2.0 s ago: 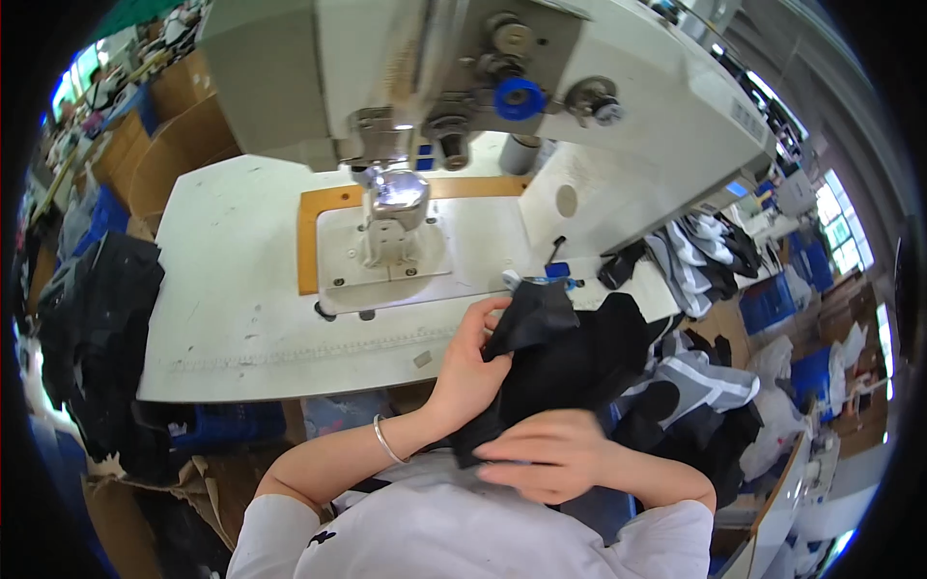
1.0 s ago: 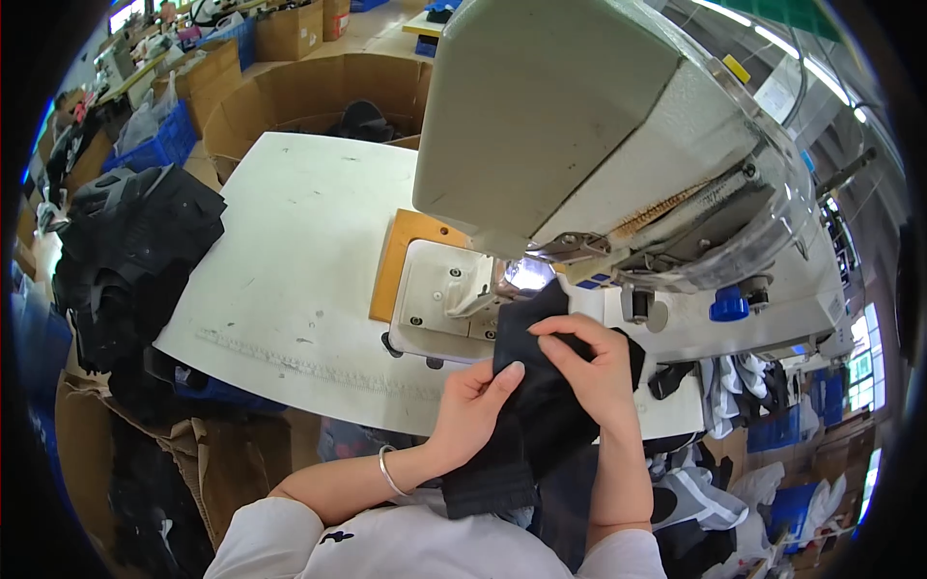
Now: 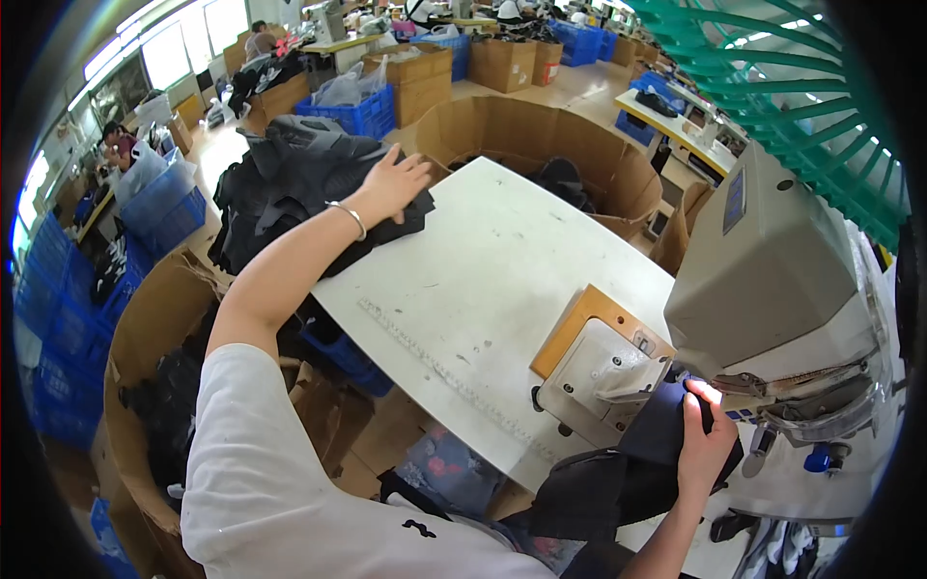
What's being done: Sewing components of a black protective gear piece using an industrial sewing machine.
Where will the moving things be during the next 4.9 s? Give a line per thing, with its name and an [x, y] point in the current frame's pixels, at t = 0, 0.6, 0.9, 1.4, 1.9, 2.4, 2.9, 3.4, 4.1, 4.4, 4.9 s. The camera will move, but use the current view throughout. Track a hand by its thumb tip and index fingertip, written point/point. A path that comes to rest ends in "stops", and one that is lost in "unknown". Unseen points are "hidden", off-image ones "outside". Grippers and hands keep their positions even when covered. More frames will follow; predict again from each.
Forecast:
black molded protective panel: [319, 181] [356, 149] [462, 365] [540, 420] [542, 415] [533, 416] [534, 418] [532, 417] [539, 419] stops
left hand: [395, 220]/[426, 176] [374, 111]/[364, 65] [552, 343]/[551, 279] [636, 378]/[638, 332] [630, 368]/[636, 330] [624, 364]/[619, 337] [623, 369]/[622, 344] [620, 359]/[621, 330] [621, 374]/[631, 336] [626, 374]/[634, 336] [630, 371]/[635, 330]
right hand: [692, 401]/[691, 389] [681, 400]/[683, 387] [680, 395]/[685, 381] [668, 415]/[676, 400] [664, 414]/[673, 398] [662, 421]/[668, 413] [664, 424]/[674, 414] [661, 415]/[673, 404] [667, 412]/[675, 399] stops

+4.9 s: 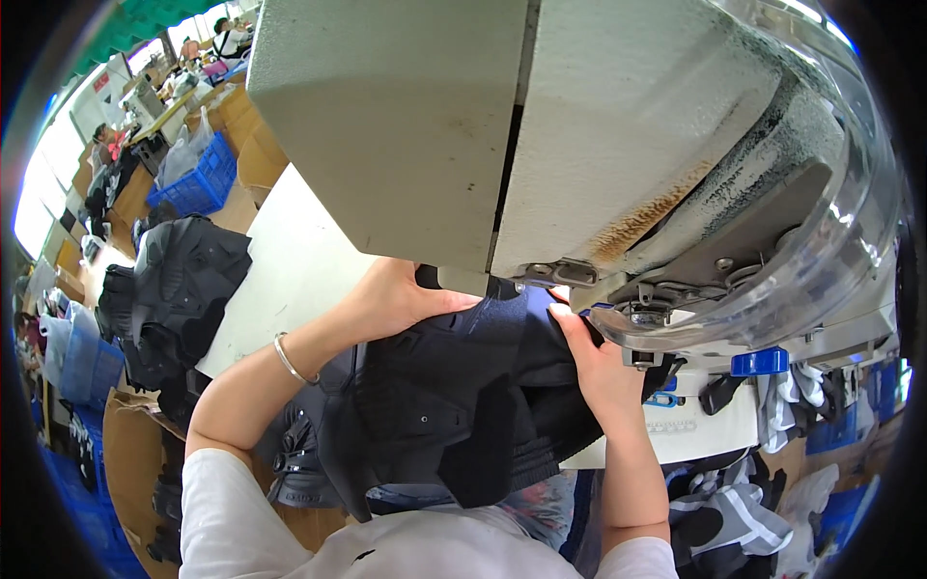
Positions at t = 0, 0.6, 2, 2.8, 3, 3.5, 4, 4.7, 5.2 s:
black and gray fabric piece with white stripes: [558, 405] [569, 402] [554, 406] [563, 403] [570, 399] [579, 385] [588, 400] [598, 384] [598, 384]
black molded protective panel: [413, 405] [405, 406] [373, 400] [411, 413] [414, 421] [399, 424] [426, 419] [434, 414] [417, 408]
left hand: [474, 307]/[467, 257] [478, 282]/[483, 276] [450, 264]/[472, 309] [494, 293]/[486, 261] [465, 295]/[440, 259] [456, 288]/[446, 280] [469, 261]/[466, 261] [483, 272]/[474, 260] [430, 257]/[440, 253]
right hand: [564, 321]/[566, 303] [547, 329]/[565, 300] [548, 321]/[556, 292] [554, 321]/[570, 304] [558, 320]/[566, 295] [564, 319]/[576, 290] [563, 326]/[573, 295] [872, 334]/[882, 320] unknown

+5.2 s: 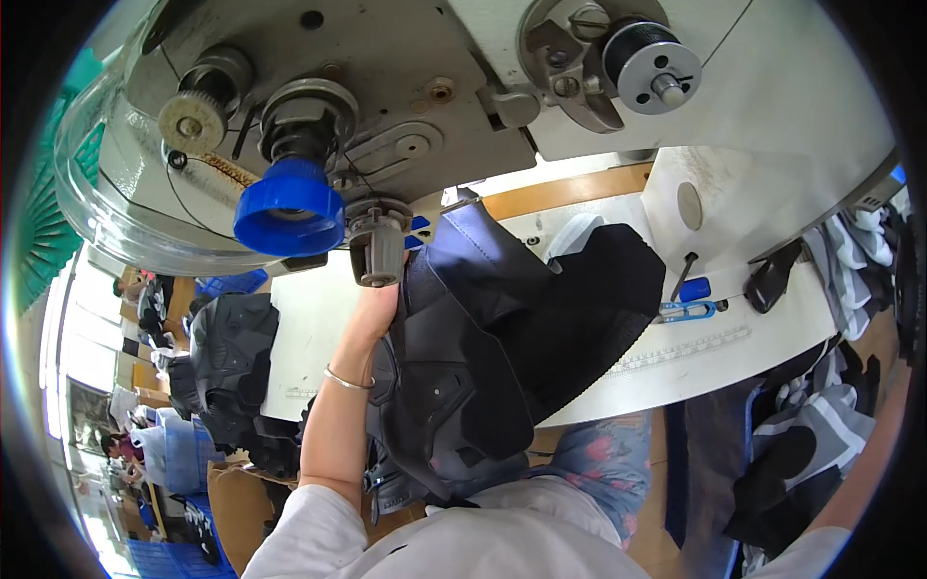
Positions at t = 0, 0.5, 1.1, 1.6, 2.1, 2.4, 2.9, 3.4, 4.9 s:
black and gray fabric piece with white stripes: [565, 318] [533, 320] [523, 319] [506, 332] [500, 338] [509, 329] [562, 323] [550, 340] [575, 316]
black molded protective panel: [435, 391] [420, 403] [390, 412] [387, 410] [379, 412] [378, 413] [390, 422] [385, 415] [381, 423]
blue thread snips: [687, 310] [687, 310] [742, 348] [464, 330] [473, 317] [465, 309] [596, 260] [596, 272] hidden
left hand: [395, 250]/[408, 242] [417, 312]/[384, 299] [452, 329]/[390, 304] [454, 338]/[391, 314] [460, 349]/[396, 338] [462, 353]/[399, 341] [444, 363]/[397, 333] [446, 364]/[408, 364] [422, 372]/[397, 367]

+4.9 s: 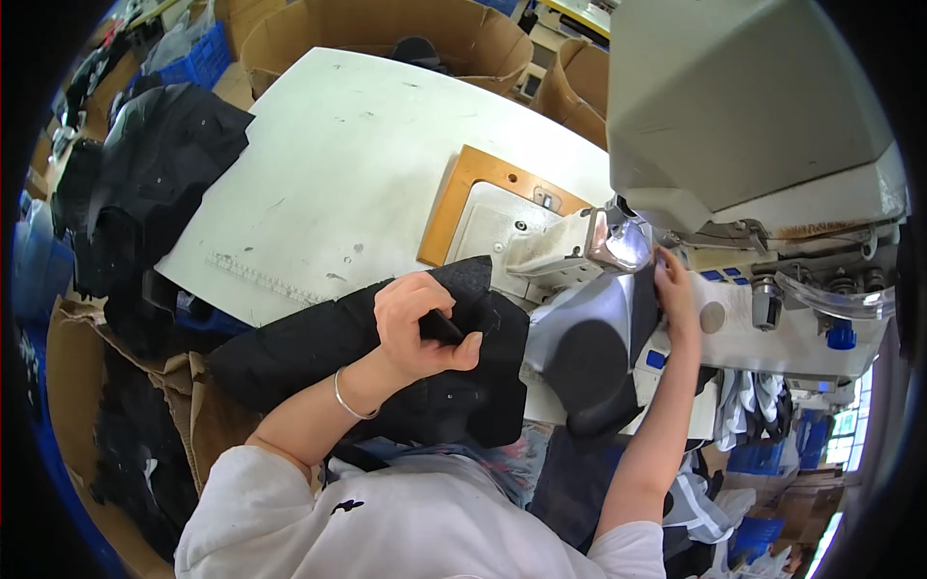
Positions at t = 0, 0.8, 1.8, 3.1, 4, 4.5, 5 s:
black and gray fabric piece with white stripes: [597, 340] [614, 356] stops
left hand: [493, 334]/[457, 312] [491, 305]/[464, 269] [499, 290]/[480, 252] [486, 353]/[458, 338] [485, 341]/[456, 327] [493, 356]/[462, 341] [474, 341]/[445, 321]
right hand: [669, 278]/[665, 275] [706, 412]/[721, 396] [524, 395]/[527, 399] [533, 301]/[544, 307] [531, 302]/[545, 314] [515, 322]/[538, 279] [481, 378]/[490, 353]

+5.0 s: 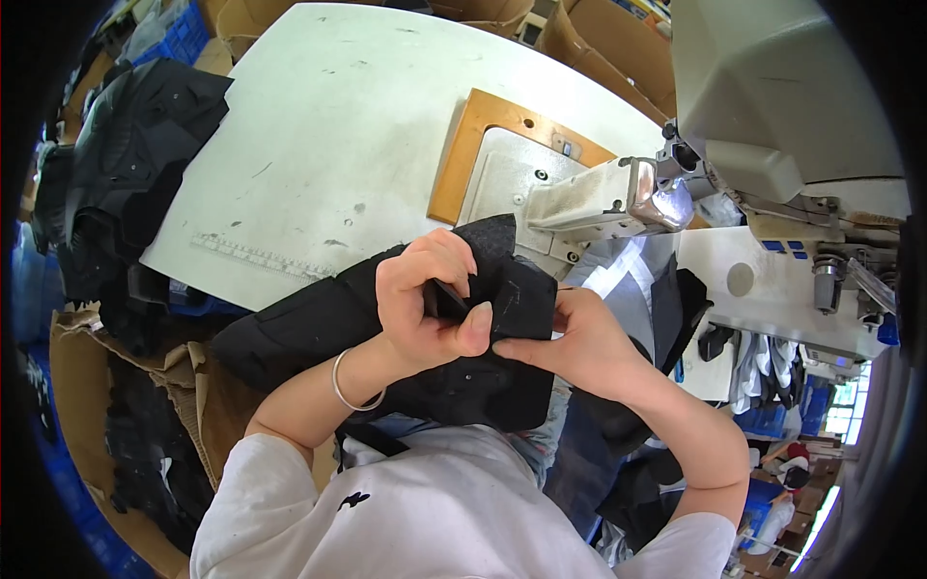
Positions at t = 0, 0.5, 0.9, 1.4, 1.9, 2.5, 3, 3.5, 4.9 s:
black molded protective panel: [403, 336] [406, 337] [404, 336] [408, 332] [435, 364] [457, 372] [447, 369] [439, 369] [450, 361]
left hand: [495, 309]/[459, 289] [497, 312]/[462, 287] [503, 320]/[465, 307] [494, 289]/[489, 277] [497, 269]/[502, 242] [499, 259]/[502, 262] [490, 257]/[487, 266] [487, 255]/[478, 268] [495, 265]/[489, 248]
right hand: [500, 347]/[506, 318] [511, 336]/[522, 321] [504, 292]/[520, 296] [512, 313]/[518, 311] [493, 313]/[506, 308] [487, 312]/[515, 316] [556, 250]/[548, 263] [555, 240]/[549, 254] [529, 298]/[534, 314]

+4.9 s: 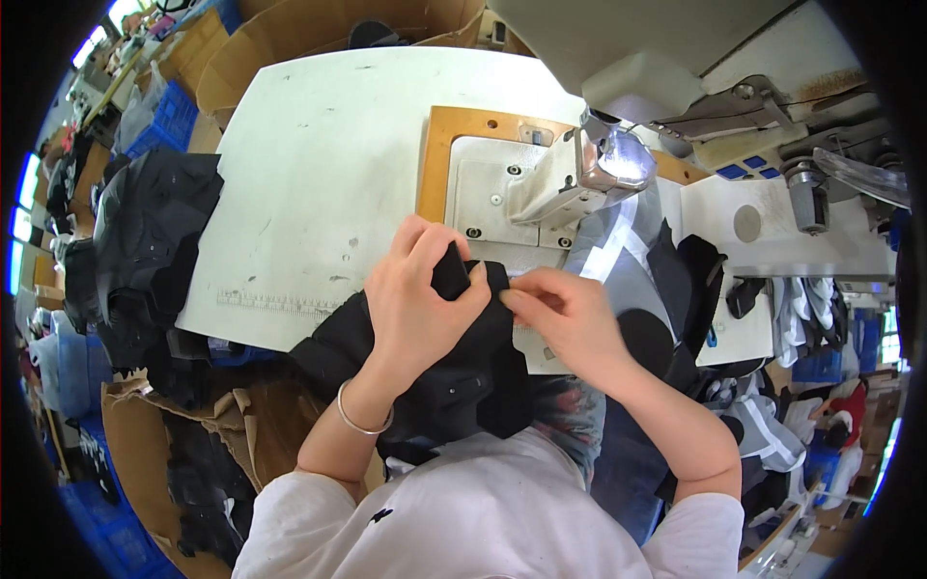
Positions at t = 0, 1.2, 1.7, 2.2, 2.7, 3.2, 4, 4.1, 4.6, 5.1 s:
black molded protective panel: [427, 369] [434, 362] [403, 303] [403, 303] [403, 303] [403, 303] [403, 303] [403, 303] [403, 303] [385, 316]
left hand: [472, 270]/[460, 255] [492, 251]/[475, 225] [572, 225]/[578, 218] [599, 178]/[614, 156] [613, 159]/[612, 161] [635, 274]/[650, 268] [655, 353]/[663, 311] [655, 366]/[661, 320] [605, 519]/[641, 452] [595, 497]/[611, 442]
right hand: [514, 294]/[526, 309] [890, 299]/[888, 295] [615, 166]/[621, 149] [631, 171]/[639, 161] [893, 305]/[894, 301] [892, 267]/[886, 256] [802, 334]/[804, 320] [783, 331]/[785, 315] [482, 291]/[492, 241] [461, 288]/[468, 276]

